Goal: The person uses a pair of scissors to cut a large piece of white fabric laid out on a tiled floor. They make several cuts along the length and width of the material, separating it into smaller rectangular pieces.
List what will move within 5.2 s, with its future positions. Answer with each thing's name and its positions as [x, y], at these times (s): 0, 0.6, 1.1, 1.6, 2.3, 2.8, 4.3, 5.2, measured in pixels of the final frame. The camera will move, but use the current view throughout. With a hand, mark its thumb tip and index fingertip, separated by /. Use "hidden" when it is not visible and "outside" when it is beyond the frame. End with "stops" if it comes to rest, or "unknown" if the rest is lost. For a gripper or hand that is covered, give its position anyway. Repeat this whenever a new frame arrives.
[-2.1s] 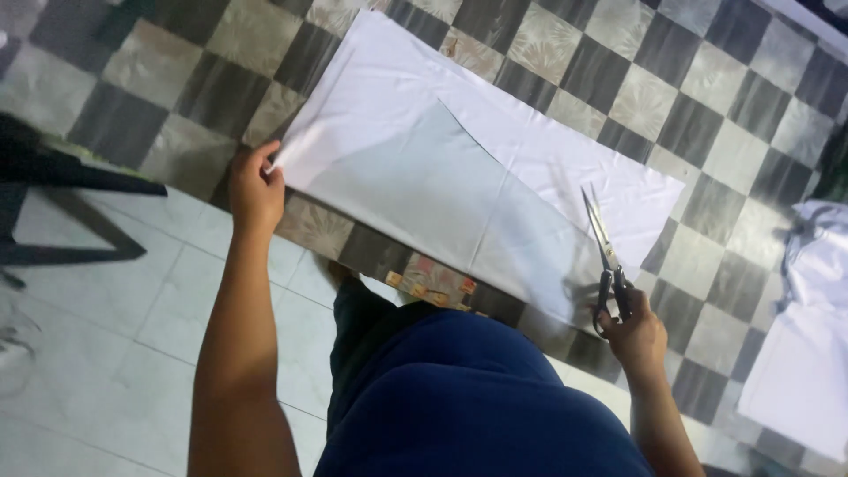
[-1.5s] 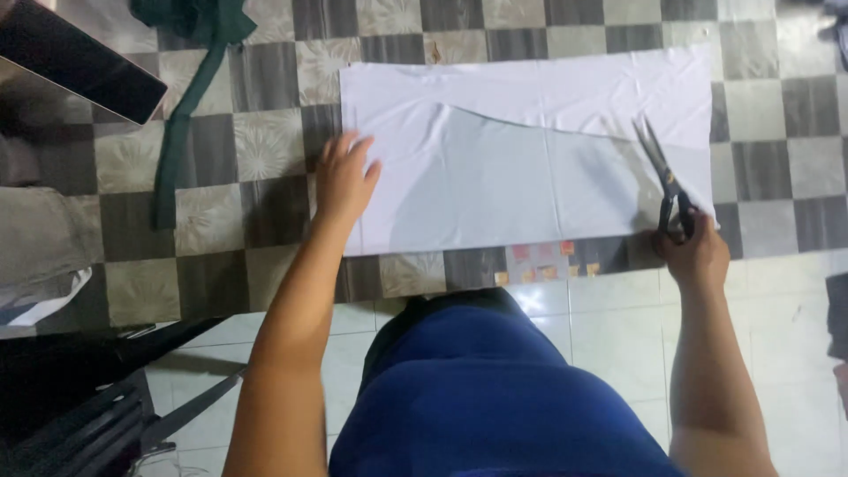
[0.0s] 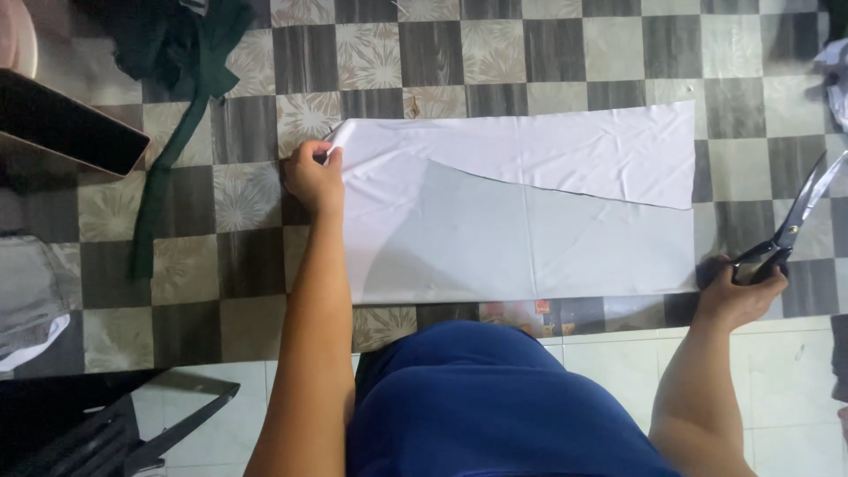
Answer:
black-handled scissors: [787, 236] [780, 232] [777, 231] [779, 231] [635, 204] [650, 210] [589, 363] [381, 411]
large white fabric: [523, 148] [524, 146] [523, 146] [520, 145] [515, 154] [510, 161] [489, 173] [443, 176]
left hand: [336, 150]/[327, 149] [329, 154]/[329, 155] [324, 144]/[317, 140] [335, 145]/[316, 123] [389, 243]/[381, 205] [342, 264]/[329, 226] [324, 319]/[320, 317] [311, 322]/[310, 317]
right hand: [734, 270]/[773, 268] [729, 271]/[769, 262] [729, 270]/[768, 260] [732, 272]/[770, 262] [631, 258]/[653, 229] [634, 263]/[666, 242] [565, 389]/[581, 389] [376, 464]/[385, 451]

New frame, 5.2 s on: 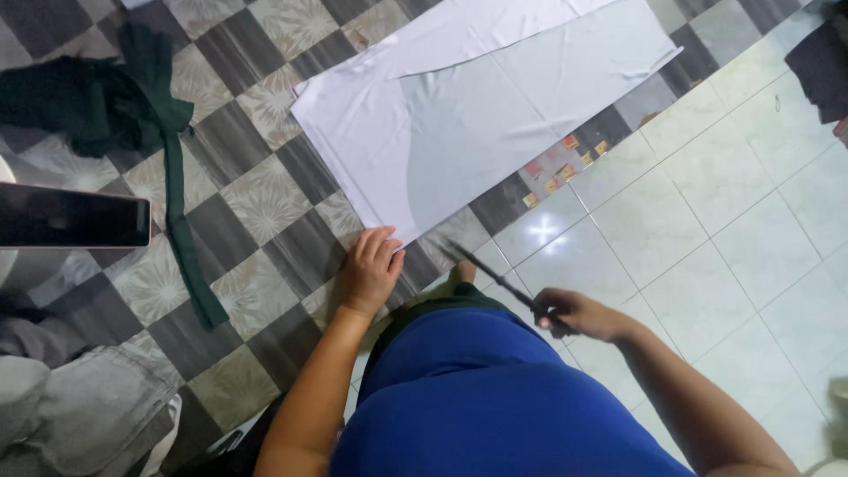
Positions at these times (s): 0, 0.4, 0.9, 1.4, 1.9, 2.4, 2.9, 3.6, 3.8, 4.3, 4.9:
black-handled scissors: [506, 285] [475, 293] [453, 281] [453, 283] [449, 282] [436, 267] [428, 253] [421, 243] [418, 235] [413, 228] [408, 218]
large white fabric: [444, 37] [364, 133] [355, 136] [357, 136] [358, 137] [355, 134] [352, 128] stops
right hand: [533, 322]/[530, 316] [490, 329]/[492, 330] [461, 312]/[463, 315] [456, 313]/[461, 316] [453, 319]/[462, 321] [439, 302]/[445, 307] [424, 291]/[431, 298] [419, 280]/[421, 289] [415, 266]/[417, 275] [404, 259]/[407, 269] [400, 245]/[399, 260]

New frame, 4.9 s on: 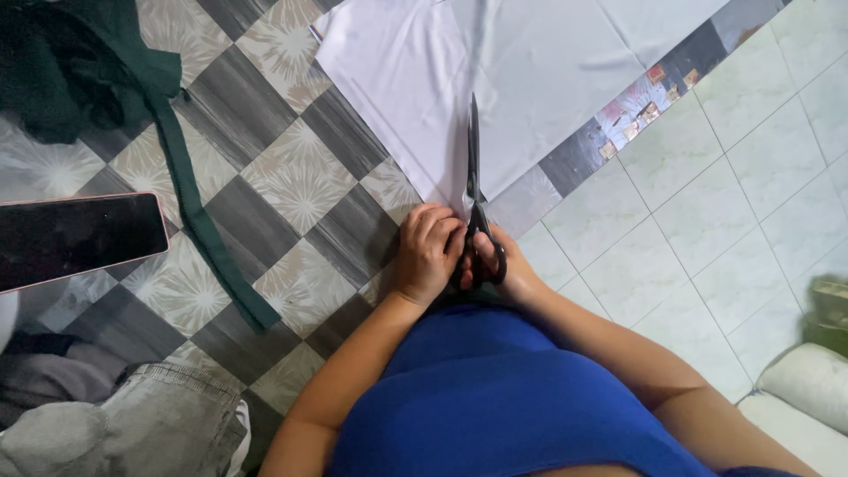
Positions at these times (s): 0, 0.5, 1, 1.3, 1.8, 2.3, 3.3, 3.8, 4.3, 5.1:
black-handled scissors: [477, 197] [473, 177] [473, 176] [478, 150] [485, 145] [493, 148] [496, 113] [495, 107] [587, 88] [579, 130]
large white fabric: [407, 85] [406, 83] [404, 79] [405, 73] [408, 69] [400, 55] outside outside outside outside
left hand: [466, 226]/[459, 225] [462, 226]/[457, 226] [460, 223]/[456, 224] [457, 223]/[455, 224] [458, 225]/[455, 227] [453, 230]/[451, 233] [461, 232]/[456, 234] [458, 230]/[453, 232] [376, 157]/[371, 154] [442, 237]/[436, 237]
right hand: [473, 232]/[467, 246] [470, 208]/[465, 226] [470, 210]/[467, 225] [480, 176]/[476, 197] [482, 170]/[489, 190] [485, 174]/[497, 192] [494, 139]/[507, 155] [496, 141]/[507, 152] [633, 144]/[634, 111] [624, 154]/[622, 152]

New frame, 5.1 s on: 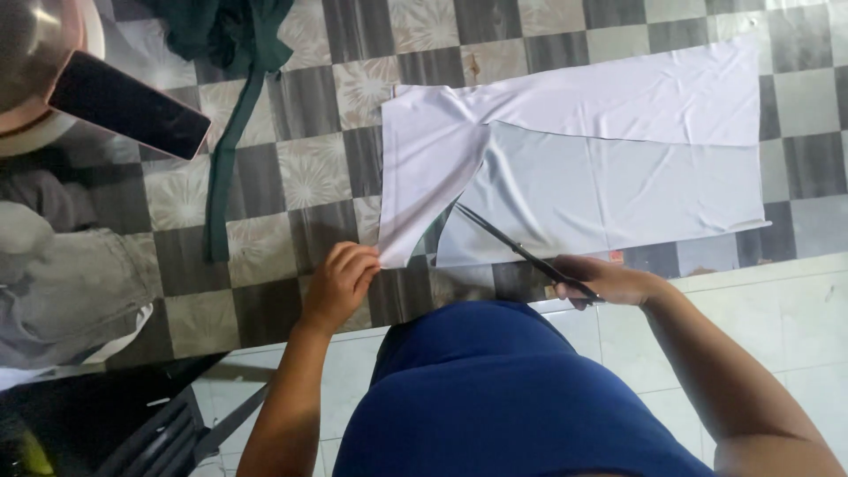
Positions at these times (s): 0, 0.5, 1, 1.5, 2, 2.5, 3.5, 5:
black-handled scissors: [527, 256] [554, 221] [510, 193] [484, 189] [518, 254] [476, 281] [474, 291] [414, 254]
large white fabric: [563, 103] [548, 126] [553, 125] [558, 122] [602, 115] stops
small white fabric offcut: hidden hidden hidden hidden [394, 205] [390, 214] [395, 214] [389, 223]
left hand: [381, 268]/[378, 267] [337, 288]/[340, 285] [341, 299]/[343, 296] [356, 304]/[356, 301] [323, 314]/[321, 306] [338, 326]/[325, 305] [408, 267]/[403, 266] [407, 272]/[402, 275]
right hand: [548, 291]/[553, 292] [574, 244]/[580, 260] [528, 211]/[533, 228] [486, 212]/[494, 214] [535, 274]/[542, 281] [505, 303]/[513, 309] [495, 313]/[506, 317] [433, 278]/[447, 277]

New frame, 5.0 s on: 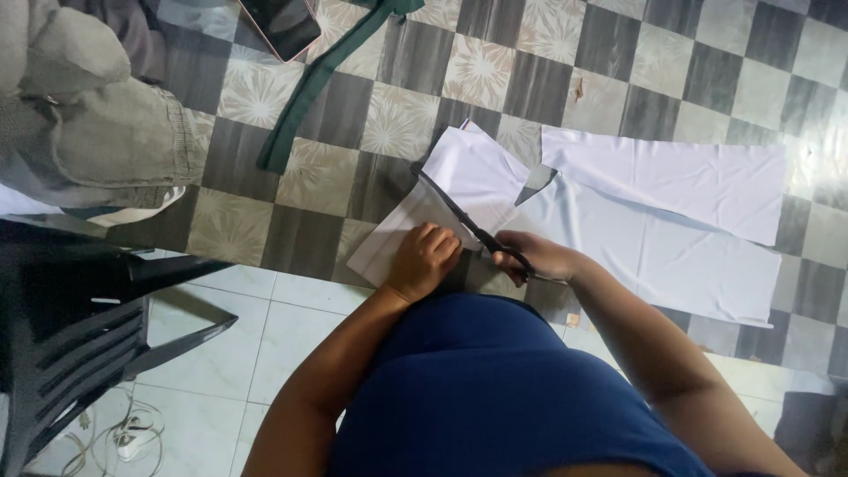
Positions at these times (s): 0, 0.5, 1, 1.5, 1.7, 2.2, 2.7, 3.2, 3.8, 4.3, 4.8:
black-handled scissors: [477, 232] [546, 210] [674, 275] [832, 358] outside [823, 355] [781, 331] [737, 303] [720, 312] [712, 270] [699, 262]
large white fabric: [669, 178] [669, 178] [669, 178] [669, 178] [669, 178] [669, 178] [712, 174] [699, 175] [699, 175] [705, 168] [701, 166]
pale gray fabric pattern piece: [643, 252] [643, 252] [643, 252] [643, 252] [643, 252] [643, 252] [643, 252] [643, 252] [622, 264] [612, 263] [612, 263]
small white fabric offcut: [444, 199] [478, 180] [476, 177] [747, 194] outside outside stops
left hand: [462, 247]/[454, 248] [466, 191]/[462, 168] [486, 154]/[485, 136] [817, 194]/[819, 163] outside [731, 148]/[740, 134] [617, 174]/[637, 153] [632, 221]/[642, 212] [616, 233]/[634, 203] [617, 188]/[629, 176] [620, 185]/[631, 173]
right hand: [490, 260]/[499, 265] [554, 253]/[554, 258] [674, 304]/[663, 306] [823, 373]/[800, 373] outside/[842, 405] [833, 385]/[800, 378] [795, 361]/[778, 365] [738, 323]/[725, 330] [728, 334]/[711, 342] [712, 286]/[697, 299] [697, 278]/[687, 288]

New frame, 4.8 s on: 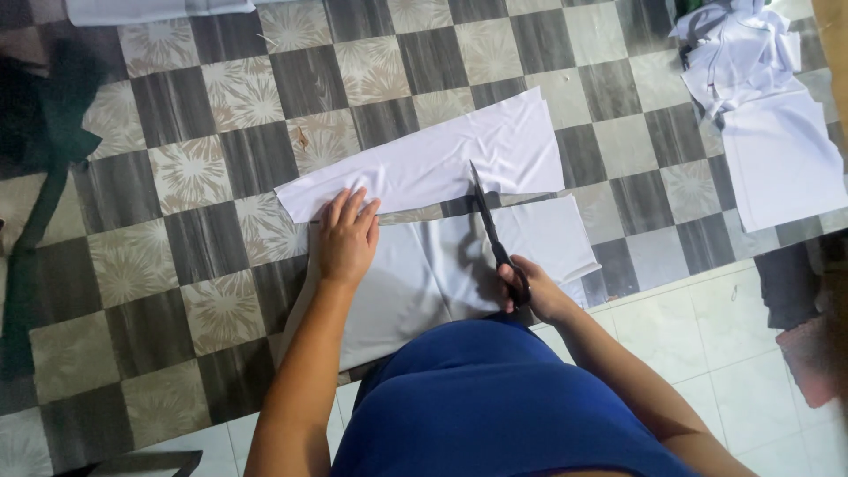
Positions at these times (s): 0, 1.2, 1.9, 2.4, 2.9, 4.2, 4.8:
black-handled scissors: [497, 245] [474, 182] [446, 265] [421, 256] [400, 223] [727, 192] [747, 197]
large white fabric: [437, 163] [430, 160] [421, 164] [419, 165] [406, 164] [516, 143] [629, 86]
left hand: [375, 216]/[377, 201] [373, 218]/[375, 202] [352, 218]/[352, 205] [351, 217]/[352, 208] [351, 217]/[351, 206] [471, 144]/[472, 136] [623, 72]/[629, 55]
right hand: [495, 265]/[503, 272] [472, 200]/[483, 214] [451, 286]/[463, 297] [417, 282]/[434, 288] [393, 243]/[410, 248] [712, 233]/[726, 227] [743, 237]/[750, 221]

